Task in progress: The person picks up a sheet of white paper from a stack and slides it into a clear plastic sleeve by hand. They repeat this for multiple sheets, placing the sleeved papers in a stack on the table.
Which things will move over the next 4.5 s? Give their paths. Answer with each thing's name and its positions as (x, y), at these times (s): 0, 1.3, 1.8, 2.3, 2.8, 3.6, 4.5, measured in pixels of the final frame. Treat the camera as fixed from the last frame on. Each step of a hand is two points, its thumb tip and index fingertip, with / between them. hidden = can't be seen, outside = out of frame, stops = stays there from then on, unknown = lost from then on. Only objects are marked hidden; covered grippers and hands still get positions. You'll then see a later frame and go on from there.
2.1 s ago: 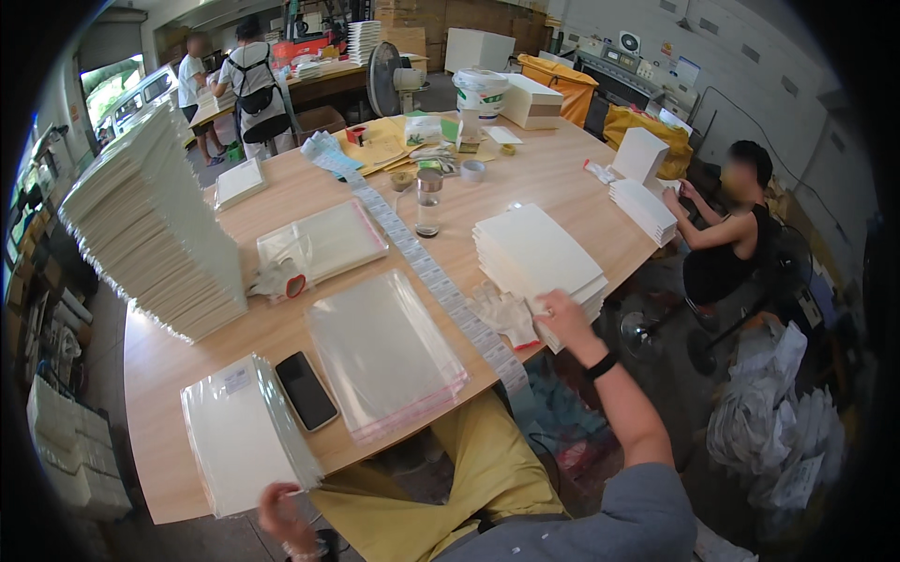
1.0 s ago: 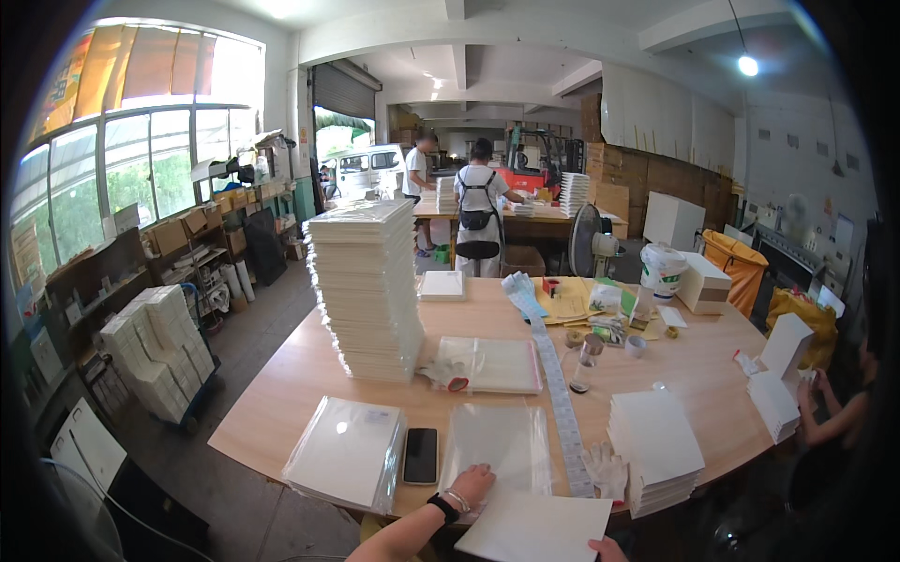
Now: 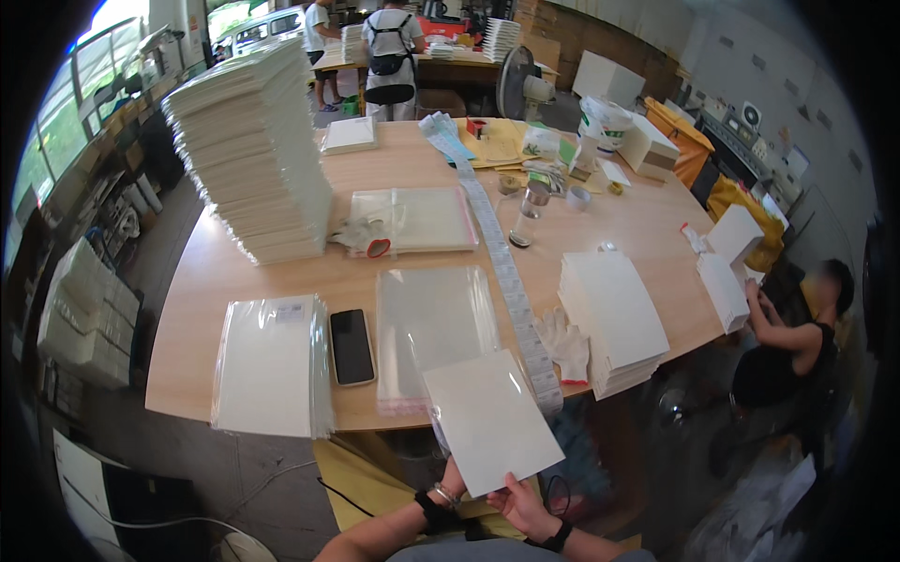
white paper sheet: (492, 420) (466, 368) (470, 369) (461, 374) (477, 387) (473, 382) (443, 375)
clear plastic sleeve: (481, 407) (469, 372) (474, 369) (464, 373) (479, 387) (474, 381) (444, 375)
long strip of sticker labels: (503, 267) (503, 267) (503, 267) (503, 267) (539, 290) (507, 271) (507, 271)
small white printed label: hidden hidden hidden hidden hidden (512, 361) (463, 327)
left hand: (483, 452)/(484, 442) (413, 447)/(413, 440) (429, 448)/(430, 443) (407, 430)/(404, 439) (425, 437)/(421, 423) (509, 419)/(509, 408) (413, 434)/(406, 411)
right hand: (510, 473)/(498, 471) (592, 474)/(593, 467) (526, 429)/(525, 423) (517, 410)/(522, 407) (551, 413)/(557, 410) (533, 353)/(531, 349) (500, 415)/(498, 395)

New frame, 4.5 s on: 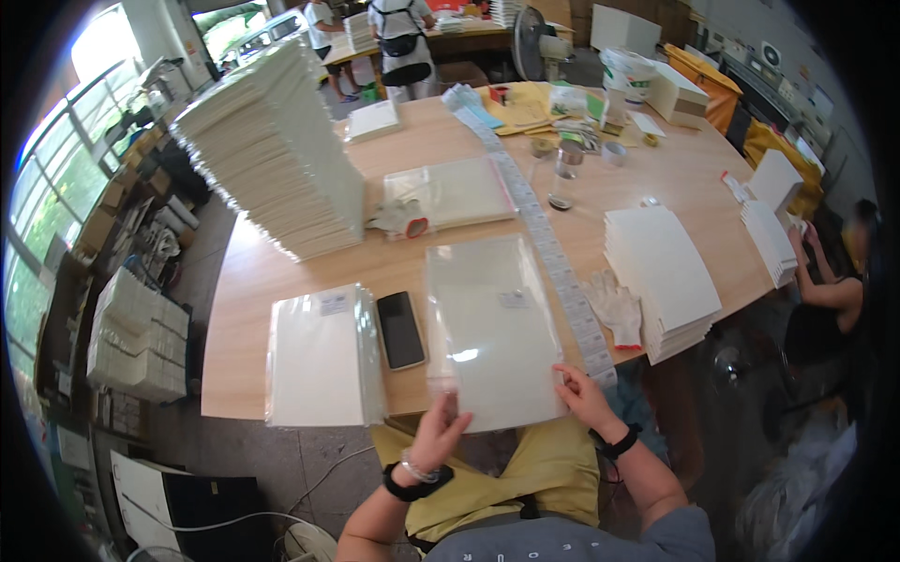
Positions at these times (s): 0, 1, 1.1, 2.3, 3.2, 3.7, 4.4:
white paper sheet: (495, 351) (313, 358) stops
clear plastic sleeve: (495, 351) (313, 358) stops
white paper sheet: (661, 264) (661, 264) (665, 263) (550, 404) (547, 421) (555, 424) (549, 380)
clear plastic sleeve: (475, 264) (475, 264) (475, 264) (483, 304) stops
small white printed label: (512, 299) (328, 303) stops
left hand: (466, 414)/(458, 391) (392, 444)/(391, 430) (409, 436)/(408, 424) (485, 363)/(482, 352) (483, 357)/(479, 352) (490, 341)/(485, 337) (453, 343)/(445, 352)
right hand: (555, 388)/(552, 368) (675, 335)/(668, 338) (683, 335)/(676, 337) (616, 436)/(607, 421) (614, 435)/(604, 429) (621, 437)/(611, 432) (607, 414)/(599, 409)

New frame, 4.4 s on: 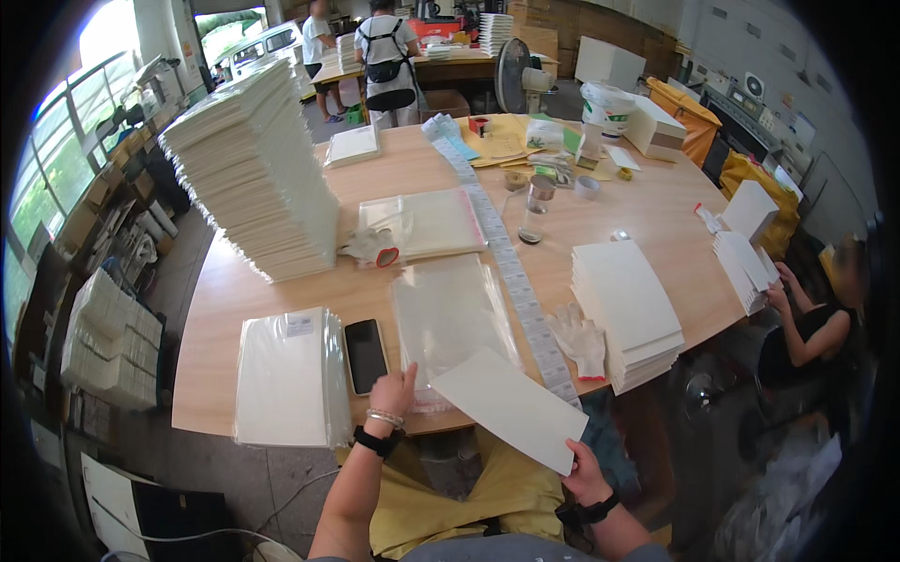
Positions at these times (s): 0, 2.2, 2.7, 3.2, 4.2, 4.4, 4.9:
white paper sheet: (512, 407) (487, 370) (493, 369) (489, 375) (491, 384) stops
clear plastic sleeve: (453, 330) (486, 373) (495, 372) (490, 375) (491, 384) stops
long strip of sticker labels: (508, 266) (508, 266) (508, 266) (508, 266) (533, 290) (530, 290) (508, 261)
small white printed label: hidden hidden hidden hidden (571, 404) (588, 404) (504, 342)
left hand: (417, 370)/(409, 378) (440, 452)/(457, 459) (447, 454)/(455, 447) (446, 433)/(439, 443) (560, 398)/(552, 408) (571, 395)/(558, 408) (440, 449)/(435, 437)
right hand: (569, 441)/(561, 436) (644, 415)/(644, 417) (548, 433)/(546, 427) (541, 413)/(549, 410) (586, 408)/(583, 396) (599, 418)/(599, 413) (519, 332)/(518, 330)

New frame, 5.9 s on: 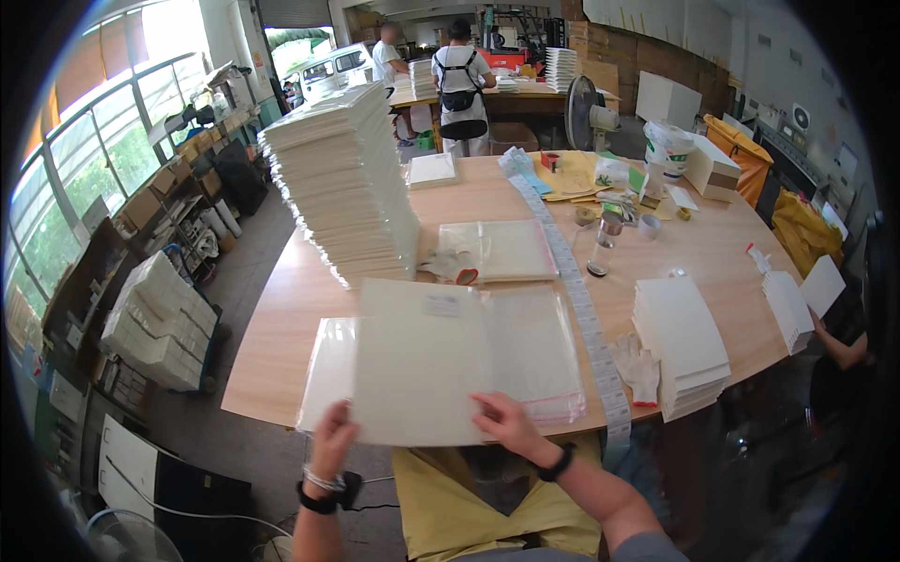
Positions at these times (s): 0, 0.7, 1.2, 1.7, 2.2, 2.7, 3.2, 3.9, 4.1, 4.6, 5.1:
white paper sheet: (423, 361) (352, 374) stops
clear plastic sleeve: (423, 361) (352, 374) stops
white paper sheet: (681, 325) (681, 325) (678, 318) (650, 362) (583, 412) (573, 419) (545, 389) (536, 385) (542, 386) (541, 390) (539, 399)
clear plastic sleeve: (534, 354) (534, 354) (534, 354) (524, 352) (522, 344) (539, 376) (545, 388) (537, 388) (543, 390) (543, 393) (542, 398)
small white printed label: (443, 305) (374, 329) stops
left hand: (355, 425)/(352, 403) (320, 448)/(316, 436) (507, 422)/(507, 408) (507, 396)/(502, 389) (500, 376)/(491, 368) (541, 406)/(545, 403) (539, 466)/(542, 460) (494, 465)/(505, 468) (490, 460)/(503, 463) (480, 458)/(486, 444) (495, 462)/(490, 460)
right hand: (476, 420)/(473, 398) (611, 396)/(610, 386) (699, 361)/(693, 369) (678, 414)/(673, 408) (614, 453)/(610, 448) (597, 473)/(593, 469) (544, 456)/(535, 447) (517, 468)/(516, 465) (501, 468)/(502, 465) (636, 473)/(634, 464) (592, 442)/(592, 442)

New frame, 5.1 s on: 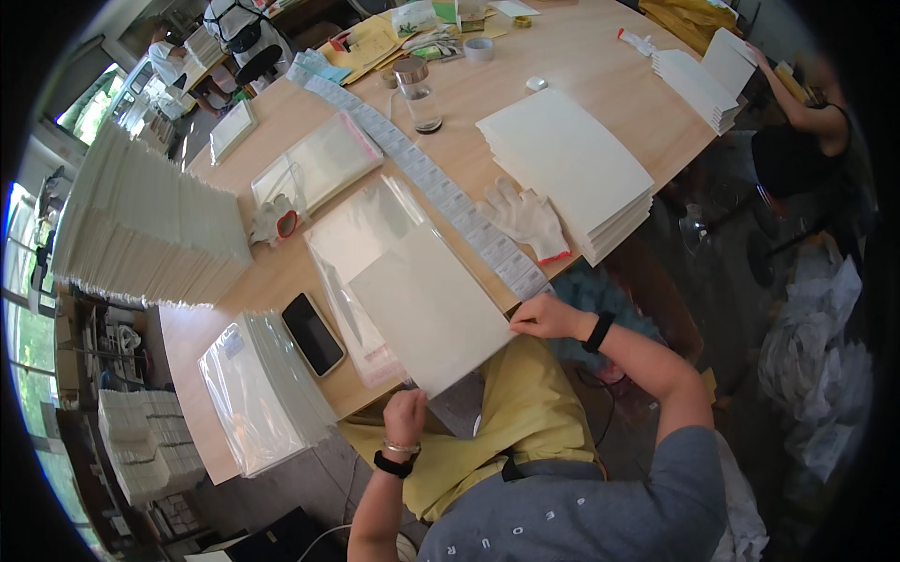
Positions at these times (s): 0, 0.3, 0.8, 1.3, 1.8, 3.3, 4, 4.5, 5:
white paper sheet: (429, 308) (432, 307) (436, 312) (246, 399) stops
clear plastic sleeve: (429, 308) (431, 307) (436, 313) (246, 399) stops
white paper sheet: (567, 157) (567, 157) (567, 157) (567, 157) (567, 157) (567, 157) (561, 148) (535, 257) (474, 334)
clear plastic sleeve: (359, 232) (359, 232) (359, 232) (359, 232) (359, 232) (359, 232) (359, 232) (382, 272) (379, 265)
long strip of sticker labels: (439, 190) (439, 190) (435, 193) (425, 195) (389, 174) stops
small white printed label: hidden hidden (538, 307) (563, 317) (430, 258) (228, 346) stops
left hand: (425, 394)/(420, 394) (414, 386)/(419, 389) (464, 366)/(459, 353) (539, 286)/(532, 309) (412, 406)/(401, 398) (243, 493)/(232, 485) (404, 355)/(391, 335) (388, 317)/(384, 314) (365, 312)/(369, 313)
right hand: (517, 327)/(517, 324) (510, 316)/(517, 317) (544, 296)/(545, 290) (583, 309)/(579, 306) (433, 243)/(431, 239) (405, 365)/(401, 358) (616, 206)/(609, 217) (605, 302)/(595, 308) (539, 364)/(531, 366)

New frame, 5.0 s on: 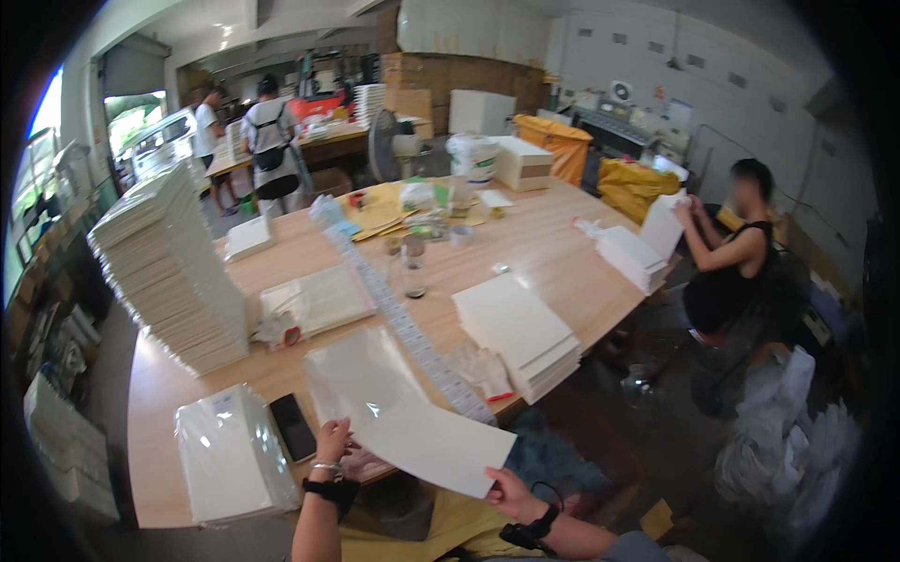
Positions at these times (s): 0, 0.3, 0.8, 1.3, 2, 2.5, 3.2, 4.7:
white paper sheet: (436, 445) (439, 439) (436, 450) (395, 414) (395, 412) (393, 418) (395, 418) (398, 435)
clear plastic sleeve: (363, 389) (367, 395) (400, 422) (396, 416) (397, 416) (395, 421) (397, 421) (398, 435)
long strip of sticker labels: (397, 316) (397, 316) (397, 316) (397, 316) (397, 316) (397, 316) (397, 316) (405, 333)
left hand: (346, 421)/(347, 425) (364, 442)/(362, 435) (429, 470)/(438, 464) (430, 488)/(435, 486) (388, 496)/(402, 495) (380, 502)/(387, 501) (391, 505)/(389, 496) (487, 422)/(481, 435)
right hand: (488, 471)/(481, 474) (485, 474)/(478, 474) (474, 489)/(465, 490) (426, 467)/(415, 463) (398, 496)/(399, 494) (574, 456)/(571, 453) (472, 453)/(470, 451) (508, 422)/(506, 419)

